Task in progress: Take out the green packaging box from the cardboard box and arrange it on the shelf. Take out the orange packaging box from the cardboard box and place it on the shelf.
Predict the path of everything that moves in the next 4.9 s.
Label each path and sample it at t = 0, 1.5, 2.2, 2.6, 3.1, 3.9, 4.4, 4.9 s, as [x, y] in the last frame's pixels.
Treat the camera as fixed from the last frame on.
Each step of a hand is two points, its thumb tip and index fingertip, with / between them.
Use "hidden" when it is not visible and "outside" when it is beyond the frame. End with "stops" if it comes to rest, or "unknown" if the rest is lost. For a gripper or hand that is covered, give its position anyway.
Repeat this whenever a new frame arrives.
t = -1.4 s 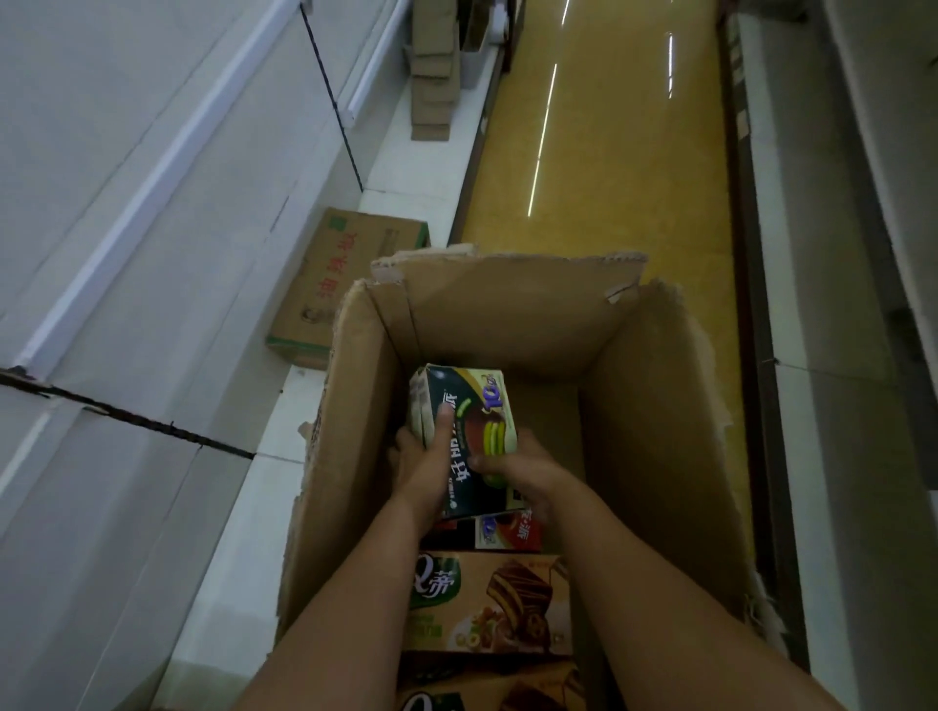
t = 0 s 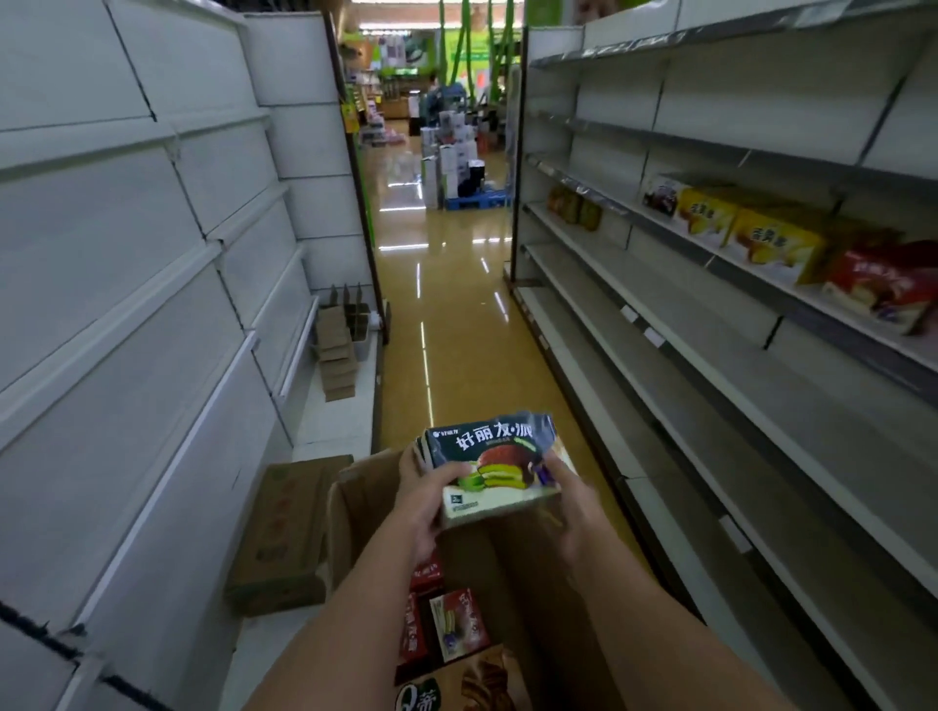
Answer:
stack of green pie boxes: [495, 466] outside hidden hidden hidden hidden hidden hidden

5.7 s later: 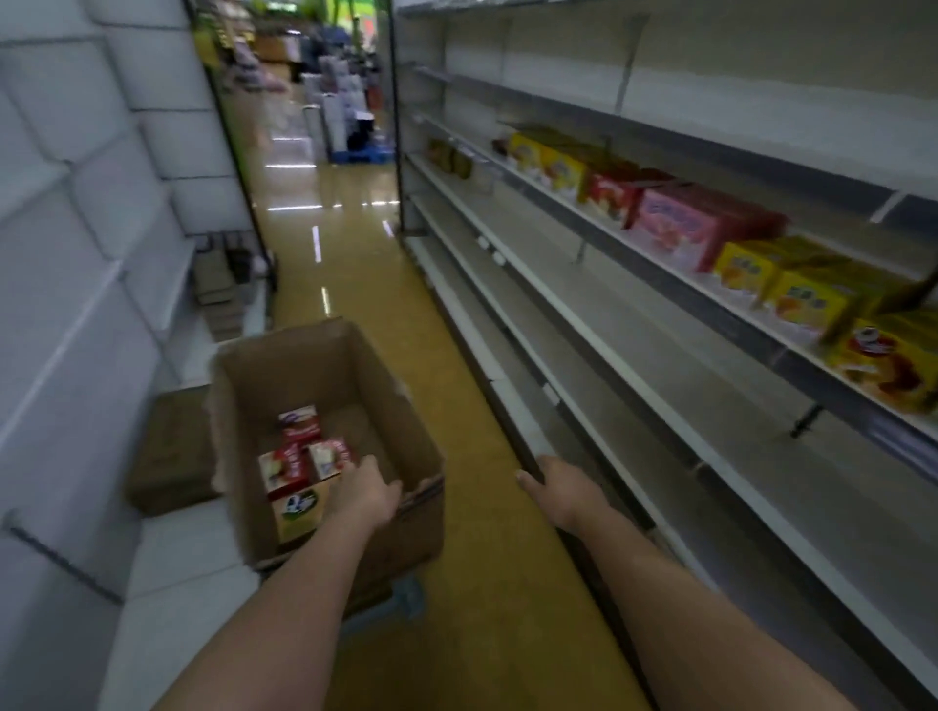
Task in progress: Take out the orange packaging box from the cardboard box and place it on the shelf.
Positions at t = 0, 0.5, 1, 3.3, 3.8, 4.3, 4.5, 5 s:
orange Q cake box: hidden [347, 531] [347, 531] [325, 311] [356, 294] [387, 271] [419, 281] [462, 314]
left hand: [394, 476]/[371, 463] [289, 489]/[269, 490] [300, 511]/[278, 514] [297, 313]/[303, 321] [307, 291]/[324, 306] [385, 273]/[375, 265] [409, 268]/[415, 277] [473, 332]/[487, 293]
right hand: [515, 468]/[537, 467] [382, 431]/[404, 419] [362, 443]/[378, 439] [380, 296]/[378, 304] [418, 268]/[395, 305] [420, 262]/[417, 288] [426, 256]/[418, 282] [557, 295]/[514, 321]

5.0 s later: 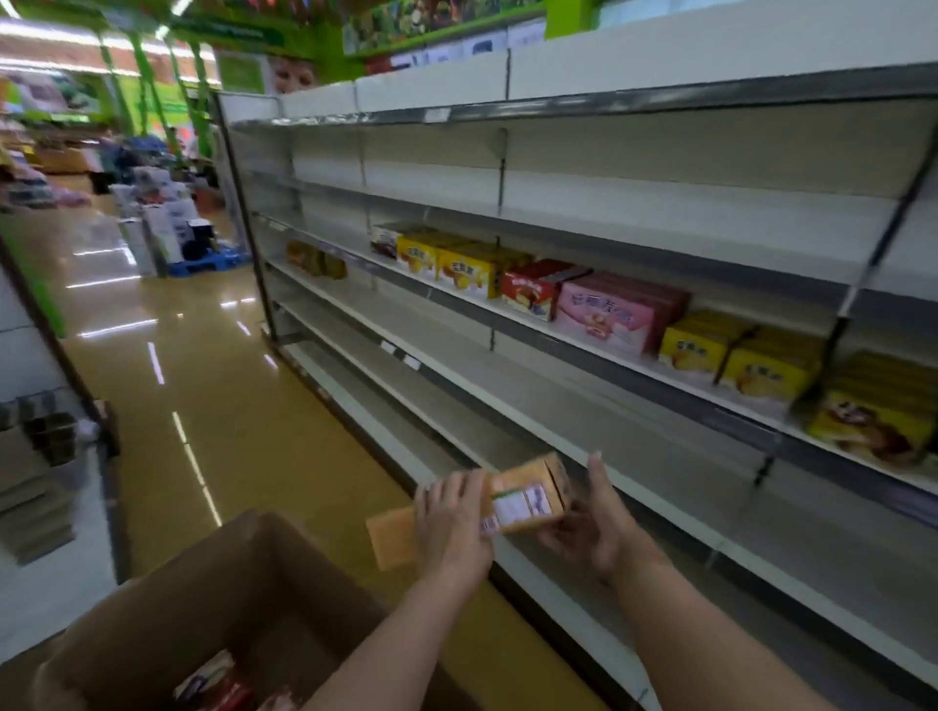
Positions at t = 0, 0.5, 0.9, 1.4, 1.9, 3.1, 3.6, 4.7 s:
orange Q cake box: [472, 510] [690, 582] [929, 706] outside outside hidden hidden hidden
left hand: [489, 527]/[493, 470] [598, 505]/[556, 518] [807, 580]/[778, 593] outside outside unknown
right hand: [582, 454]/[532, 494] [779, 588]/[754, 580] outside outside outside unknown

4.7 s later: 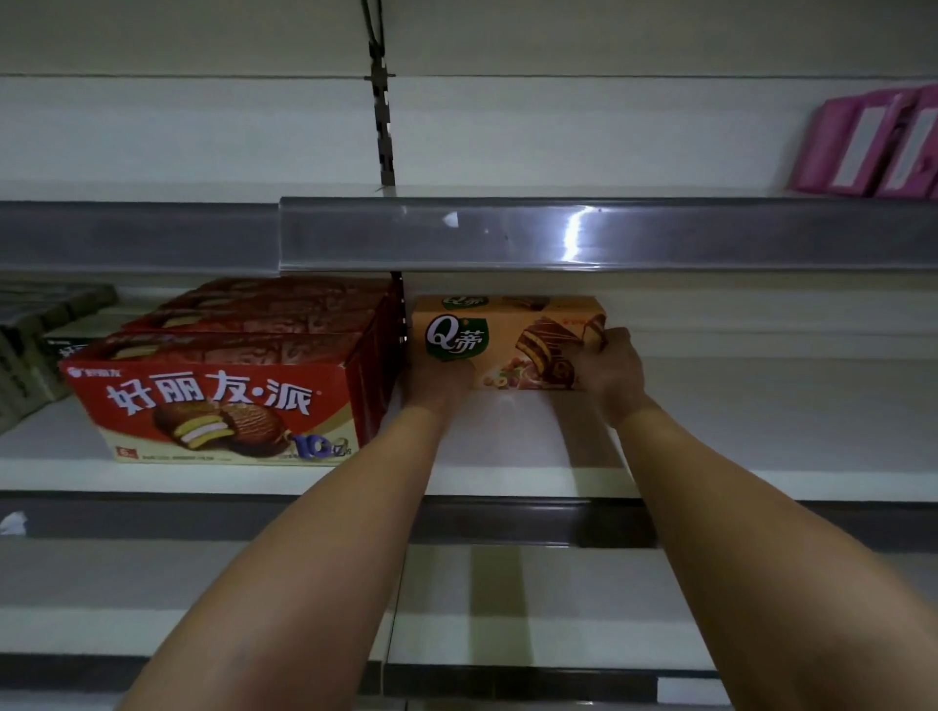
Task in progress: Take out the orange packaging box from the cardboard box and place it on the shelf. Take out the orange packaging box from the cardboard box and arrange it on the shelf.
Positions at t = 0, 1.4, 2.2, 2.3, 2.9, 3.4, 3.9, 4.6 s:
orange Q cake box: [507, 344] [486, 342] [486, 342] [486, 342] hidden hidden hidden hidden
left hand: [472, 371]/[461, 350] [479, 403]/[439, 388] outside unknown
right hand: [571, 350]/[595, 345] [524, 386]/[541, 383] outside outside unknown

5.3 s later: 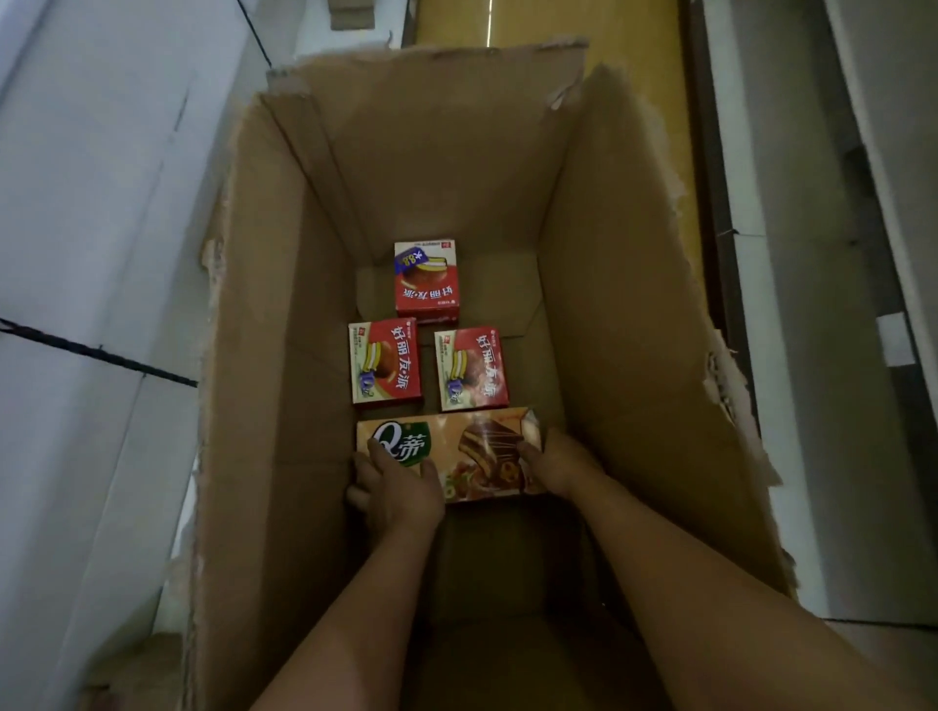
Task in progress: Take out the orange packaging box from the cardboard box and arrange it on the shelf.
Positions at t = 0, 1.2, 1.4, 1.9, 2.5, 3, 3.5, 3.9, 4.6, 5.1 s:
orange Q cake box: [448, 456] [577, 326] [657, 299] [619, 141] outside hidden hidden hidden hidden hidden
left hand: [422, 456]/[367, 438] [548, 275]/[504, 294] [803, 48]/[671, 175] unknown
right hand: [517, 440]/[530, 429] [642, 219]/[716, 223] outside/[711, 145] outside/[863, 276] unknown

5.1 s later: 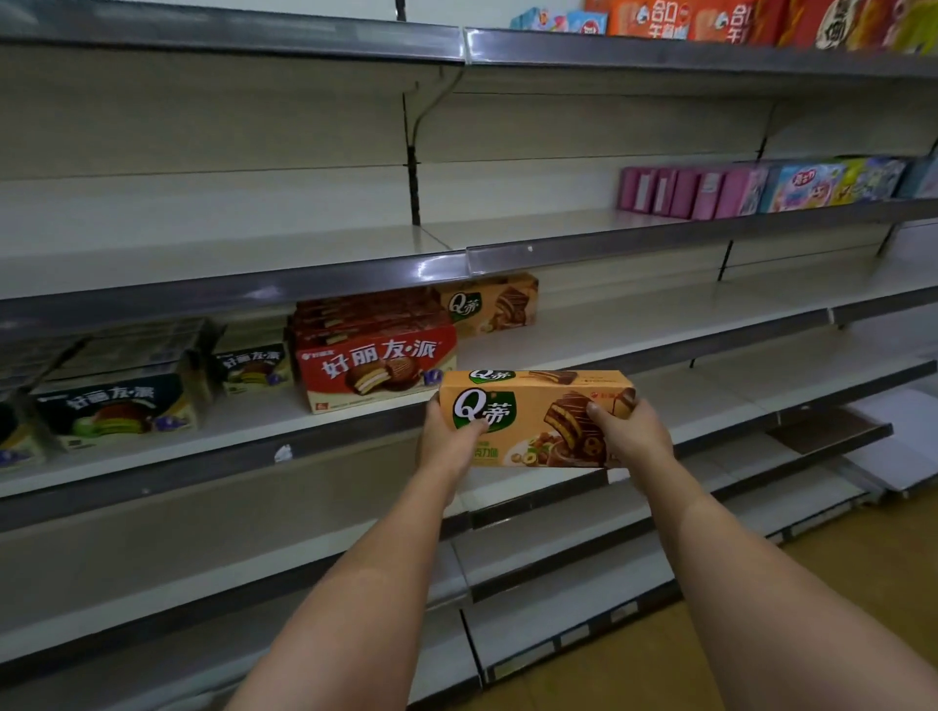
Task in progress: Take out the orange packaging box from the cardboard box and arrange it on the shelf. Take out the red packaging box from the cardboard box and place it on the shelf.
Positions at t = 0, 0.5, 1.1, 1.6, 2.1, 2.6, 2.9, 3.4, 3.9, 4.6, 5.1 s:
orange Q cake box: [536, 419] [539, 356] [507, 343] [477, 324] [478, 325] [470, 327] [470, 327] [470, 327] hidden hidden hidden
left hand: [484, 420]/[456, 392] [504, 351]/[483, 340] [508, 343]/[462, 335] [490, 329]/[450, 321] [493, 330]/[466, 319] [502, 342]/[485, 346] [433, 404]/[419, 409] outside unknown
right hand: [587, 403]/[611, 406] [584, 326]/[601, 332] [559, 319]/[568, 323] [538, 315]/[549, 309] [536, 313]/[533, 315] [532, 344]/[536, 344] [484, 377]/[485, 371] [274, 636]/[279, 591] outside unknown

